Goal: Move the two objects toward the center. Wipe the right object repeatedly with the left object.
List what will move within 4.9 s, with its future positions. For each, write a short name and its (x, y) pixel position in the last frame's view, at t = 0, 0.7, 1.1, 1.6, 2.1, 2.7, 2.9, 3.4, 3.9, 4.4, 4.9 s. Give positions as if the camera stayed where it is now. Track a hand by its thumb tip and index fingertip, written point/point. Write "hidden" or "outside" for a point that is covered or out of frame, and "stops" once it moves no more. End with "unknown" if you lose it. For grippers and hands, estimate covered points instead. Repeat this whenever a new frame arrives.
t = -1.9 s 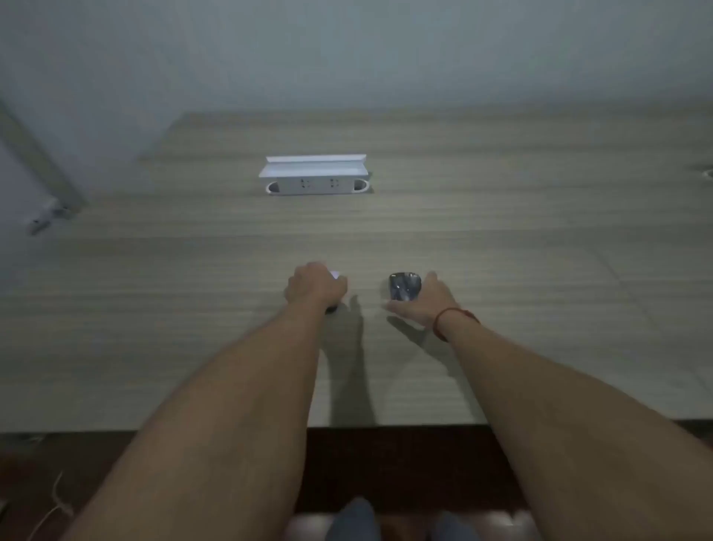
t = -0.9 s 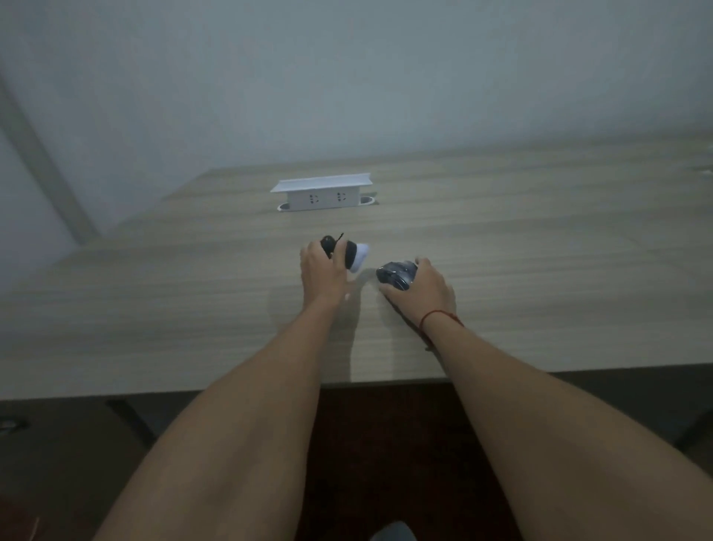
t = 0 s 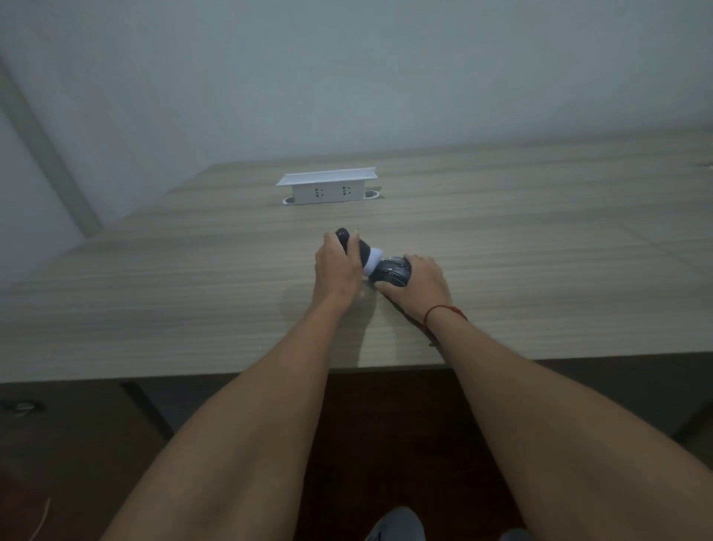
black brush with white bristles: (361, 251) (353, 269) (351, 271) (369, 263) (353, 265) (353, 258) (343, 257) (354, 260) (347, 256) (339, 257) (350, 258)
dark computer mouse: (391, 271) (389, 278) (391, 279) (395, 279) (387, 277) (388, 275) (385, 277) (386, 277) (384, 281) stops
left hand: (354, 230)/(344, 246) (351, 250)/(337, 258) (352, 252)/(347, 264) (367, 241)/(359, 254) (351, 247)/(343, 259) (350, 242)/(342, 251) (338, 241)/(331, 253) (349, 243)/(340, 254) (342, 239)/(335, 248) (348, 250)/(335, 260) (347, 239)/(337, 254)
right hand: (374, 285)/(398, 265) (373, 296)/(397, 267) (373, 294)/(396, 266) (374, 294)/(394, 269) (375, 290)/(395, 265) (371, 295)/(391, 265) (375, 294)/(391, 265) (367, 293)/(391, 262) (368, 301)/(381, 271) (366, 306)/(379, 277) (370, 303)/(385, 275)

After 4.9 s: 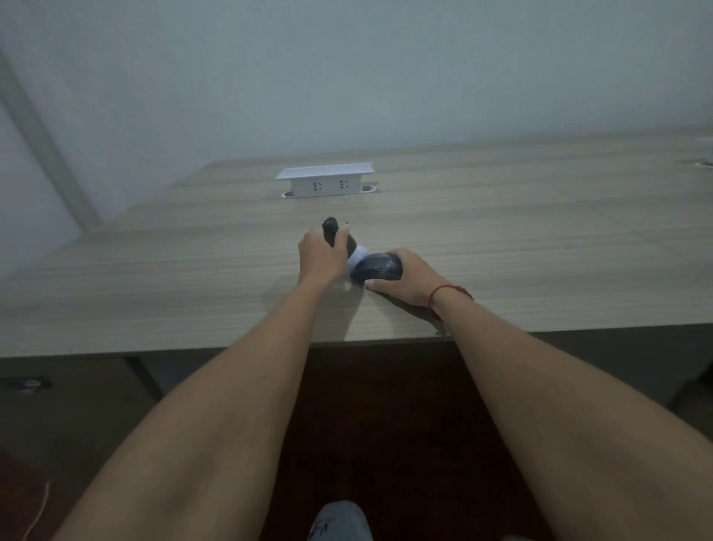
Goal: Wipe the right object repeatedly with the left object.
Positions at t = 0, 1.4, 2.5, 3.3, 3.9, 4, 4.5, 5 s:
black brush with white bristles: (346, 243) (351, 238) (336, 257) (341, 259) (343, 230) (342, 245) (357, 225) (347, 234)
left hand: (344, 224)/(334, 240) (348, 222)/(347, 240) (330, 238)/(328, 251) (336, 238)/(334, 252) (337, 213)/(330, 227) (338, 224)/(327, 236) (357, 208)/(343, 222) (352, 227)/(335, 234)
right hand: (366, 286)/(380, 260) (376, 255)/(384, 269) (374, 246)/(377, 234) (389, 251)/(401, 239) (364, 262)/(383, 242) stops

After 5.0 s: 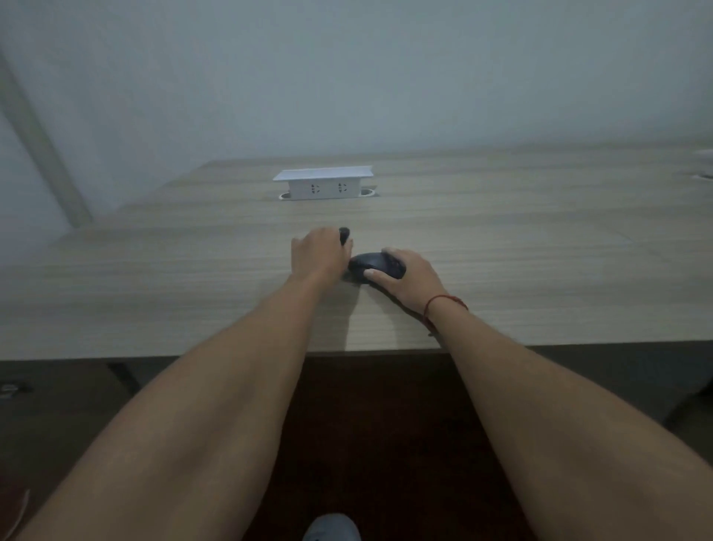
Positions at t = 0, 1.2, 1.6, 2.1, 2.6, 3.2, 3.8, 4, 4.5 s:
black brush with white bristles: (344, 239) (338, 261) (357, 258) (353, 261) (357, 263) (340, 262) (348, 252) (369, 261) (335, 249)
left hand: (350, 231)/(333, 238) (336, 238)/(320, 256) (349, 242)/(340, 255) (349, 245)/(337, 259) (361, 241)/(355, 259) (345, 248)/(333, 259) (354, 239)/(340, 247) (372, 249)/(352, 251) (337, 237)/(322, 246)
right hand: (365, 271)/(383, 251) (380, 259)/(383, 253) (375, 259)/(389, 259) (380, 257)/(390, 249) (383, 254)/(392, 247) (380, 259)/(390, 250) (360, 284)/(384, 269) (361, 285)/(382, 272) (375, 292)/(385, 265)

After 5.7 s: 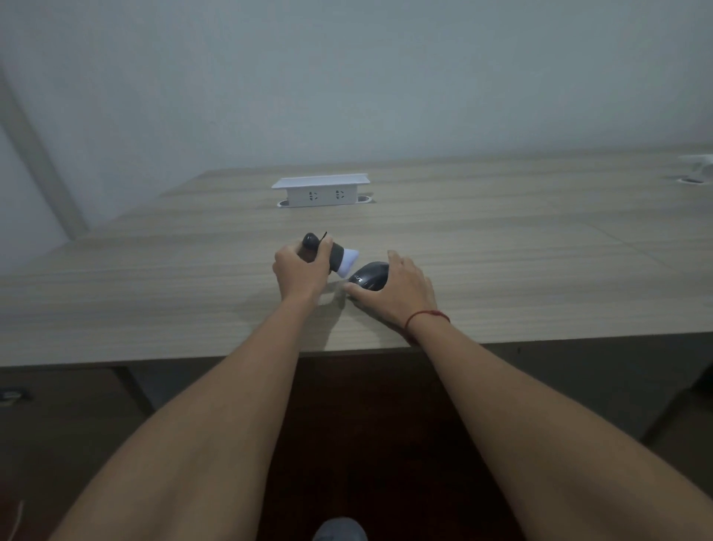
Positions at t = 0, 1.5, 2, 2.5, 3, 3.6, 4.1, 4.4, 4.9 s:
black brush with white bristles: (332, 255) (366, 251) (364, 253) (349, 256) (360, 238) (368, 244) (371, 238) (368, 240) (368, 246)
dark computer mouse: (370, 277) (385, 272) (388, 273) (378, 272) (375, 272) (378, 270) (380, 268) (383, 266) (389, 267)
left hand: (331, 235)/(326, 251) (371, 233)/(354, 247) (367, 237)/(355, 246) (357, 239)/(340, 244) (361, 225)/(352, 235) (372, 227)/(358, 241) (376, 224)/(360, 231) (374, 224)/(360, 229) (374, 234)/(357, 240)
right hand: (344, 286)/(389, 252) (365, 284)/(385, 271) (370, 284)/(389, 268) (363, 283)/(388, 260) (359, 283)/(375, 271) (357, 279)/(376, 271) (360, 274)/(379, 272) (363, 272)/(383, 270) (372, 269)/(389, 272)

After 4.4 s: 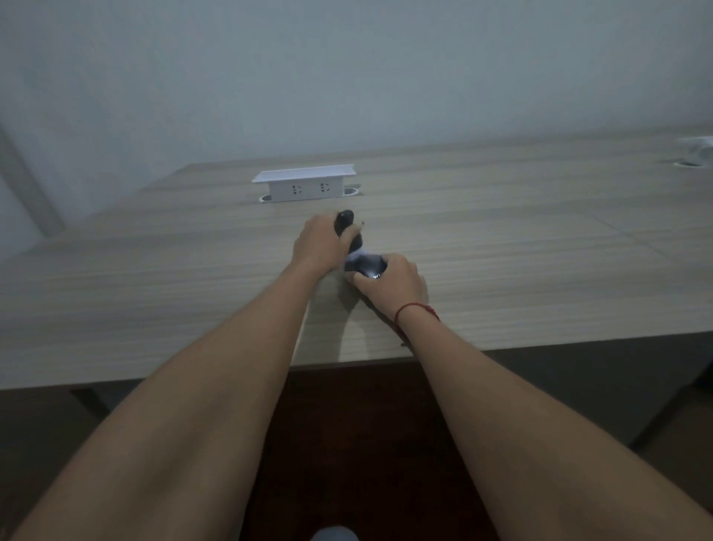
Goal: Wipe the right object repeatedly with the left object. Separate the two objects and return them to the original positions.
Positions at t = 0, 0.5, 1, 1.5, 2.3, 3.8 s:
black brush with white bristles: (351, 238) (351, 245) (343, 256) (341, 270) (344, 261) (331, 253)
dark computer mouse: (368, 265) (375, 266) (376, 265) (375, 266) (375, 266) (386, 249)
left hand: (357, 221)/(343, 226) (357, 232)/(340, 238) (350, 240)/(336, 255) (345, 250)/(340, 263) (348, 246)/(340, 255) (341, 255)/(322, 262)
right hand: (347, 273)/(368, 269) (355, 269)/(375, 272) (356, 270)/(380, 268) (383, 250)/(389, 266) (383, 249)/(388, 269) (373, 250)/(398, 249)

